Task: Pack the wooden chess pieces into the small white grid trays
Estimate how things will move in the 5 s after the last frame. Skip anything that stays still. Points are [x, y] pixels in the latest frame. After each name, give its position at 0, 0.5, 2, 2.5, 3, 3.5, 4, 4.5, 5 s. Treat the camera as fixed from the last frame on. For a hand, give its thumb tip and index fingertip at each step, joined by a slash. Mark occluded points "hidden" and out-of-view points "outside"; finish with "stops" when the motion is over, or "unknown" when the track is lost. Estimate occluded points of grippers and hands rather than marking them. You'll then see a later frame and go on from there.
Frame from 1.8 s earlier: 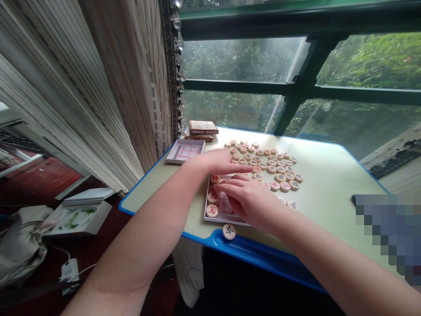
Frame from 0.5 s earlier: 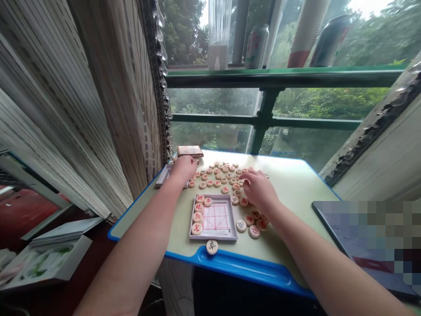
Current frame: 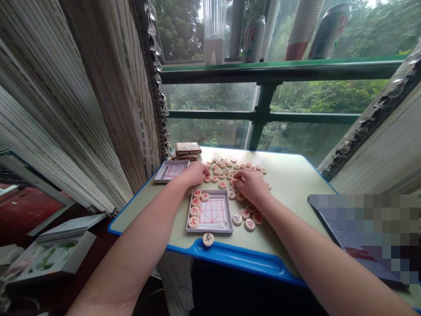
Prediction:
left hand: [203, 175]/[209, 175] [215, 169]/[214, 162] [209, 170]/[216, 169] [209, 172]/[216, 173] stops
right hand: [239, 178]/[233, 178] [231, 178]/[226, 175] [213, 198]/[211, 196] [207, 211]/[206, 208] [205, 197]/[204, 196] [205, 195]/[205, 195] [205, 197]/[204, 195] [204, 197]/[205, 193] [210, 197]/[207, 194]

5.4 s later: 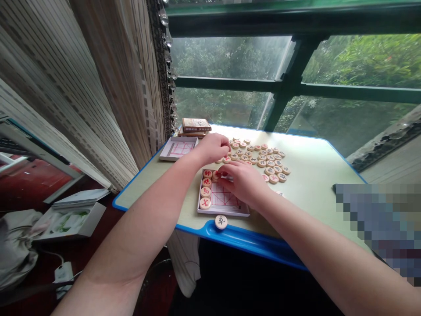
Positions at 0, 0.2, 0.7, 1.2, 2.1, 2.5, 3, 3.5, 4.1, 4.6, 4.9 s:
left hand: [224, 149]/[229, 153] [224, 149]/[230, 153] [224, 150]/[230, 153] [224, 151]/[229, 154] [224, 152]/[229, 154] [227, 156]/[231, 158] [222, 153]/[228, 154] [221, 158]/[229, 155] [230, 163]/[230, 159] [232, 161]/[228, 161] [228, 159]/[224, 159]
right hand: [219, 177]/[219, 176] [218, 178]/[219, 176] [217, 177]/[220, 176] [254, 156]/[249, 157] [257, 160]/[253, 159] [254, 160]/[251, 156] [263, 157]/[253, 154] [241, 169]/[231, 165] [241, 168]/[240, 166] [240, 167]/[241, 166] [241, 164]/[239, 154]

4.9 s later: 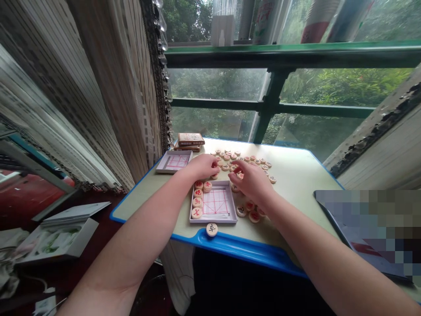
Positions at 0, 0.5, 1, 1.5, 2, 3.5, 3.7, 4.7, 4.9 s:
round wooden chess piece with red character: [239, 176] [213, 201] [212, 199] [208, 196] stops
round wooden chess piece: [216, 169] hidden hidden hidden hidden [225, 168] stops
left hand: [219, 170]/[216, 170] [217, 172]/[215, 174] [216, 172]/[215, 172] [215, 172]/[214, 173] [215, 172]/[214, 173] [225, 173]/[231, 168] [226, 174]/[231, 168] [228, 168]/[225, 168] [226, 169]/[225, 170]
right hand: [230, 175]/[228, 165] [215, 205]/[204, 198] [214, 202]/[211, 204] [212, 198]/[212, 198] [211, 197]/[212, 198] [228, 173]/[227, 171] [227, 174]/[230, 174] [225, 174]/[224, 166] [226, 175]/[224, 169]

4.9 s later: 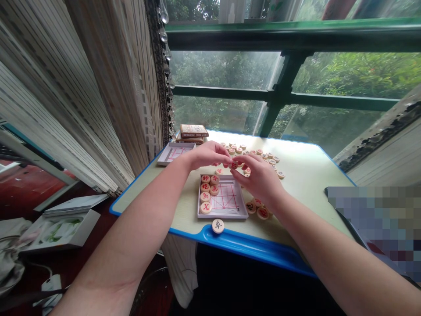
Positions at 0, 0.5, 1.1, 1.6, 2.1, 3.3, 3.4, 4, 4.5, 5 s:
round wooden chess piece: [234, 164] [220, 186] [218, 186] hidden hidden hidden hidden hidden hidden hidden
left hand: [234, 162]/[232, 163] [225, 151]/[224, 156] [226, 149]/[222, 156] [228, 150]/[221, 157] [225, 152]/[221, 158] [225, 152]/[220, 158] [225, 152]/[220, 158] [222, 153]/[216, 158] [224, 156]/[218, 161] [225, 158]/[219, 163]
right hand: [233, 169]/[231, 163] [218, 191]/[217, 185] [216, 191]/[218, 188] [220, 191]/[216, 191] [216, 190]/[215, 189] [211, 195]/[202, 191] [213, 194]/[202, 191] [230, 185]/[220, 176] [262, 155]/[252, 155] [257, 164]/[246, 158]

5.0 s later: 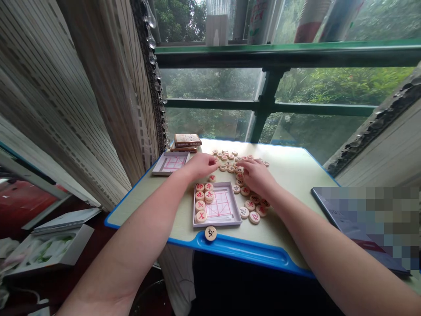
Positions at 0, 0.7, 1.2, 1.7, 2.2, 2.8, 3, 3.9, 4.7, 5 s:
round wooden chess piece with red character: hidden [246, 190] [245, 190] [218, 204] [215, 208] [209, 207] [209, 206] hidden hidden hidden
left hand: [217, 165]/[212, 171] [211, 178]/[216, 177] [218, 178]/[216, 178] [217, 179]/[213, 177] [216, 178]/[213, 177] stops
right hand: [247, 169]/[237, 164] [245, 190]/[247, 191] [246, 189]/[245, 187] [217, 210]/[218, 208] [220, 209]/[221, 209] [214, 210]/[212, 213] [214, 209]/[213, 214] [202, 207]/[196, 209] [205, 209]/[197, 210] [205, 218]/[196, 219]

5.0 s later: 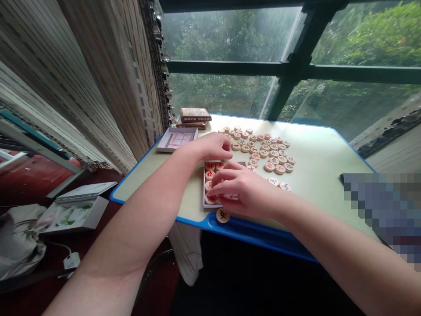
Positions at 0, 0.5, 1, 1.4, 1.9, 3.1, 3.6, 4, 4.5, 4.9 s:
small wooden chess piece with red marking: hidden hidden hidden hidden [235, 151] [237, 151] [241, 150] [245, 146] [243, 146] [245, 148]
left hand: [227, 157]/[227, 157] [227, 157]/[226, 157] [226, 157]/[227, 157] [228, 156]/[226, 157] [235, 157]/[237, 154] [239, 153]/[244, 148] [241, 152]/[245, 145] [242, 153]/[247, 142] [244, 148]/[245, 143] [227, 149]/[228, 146]
right hand: [217, 200]/[208, 200] [213, 202]/[209, 199] [217, 194]/[215, 194] [223, 187]/[220, 186] [237, 159]/[235, 151] [238, 156]/[237, 156] [238, 152]/[239, 153] [245, 147]/[248, 146] [242, 149]/[241, 143] [245, 150]/[243, 149]

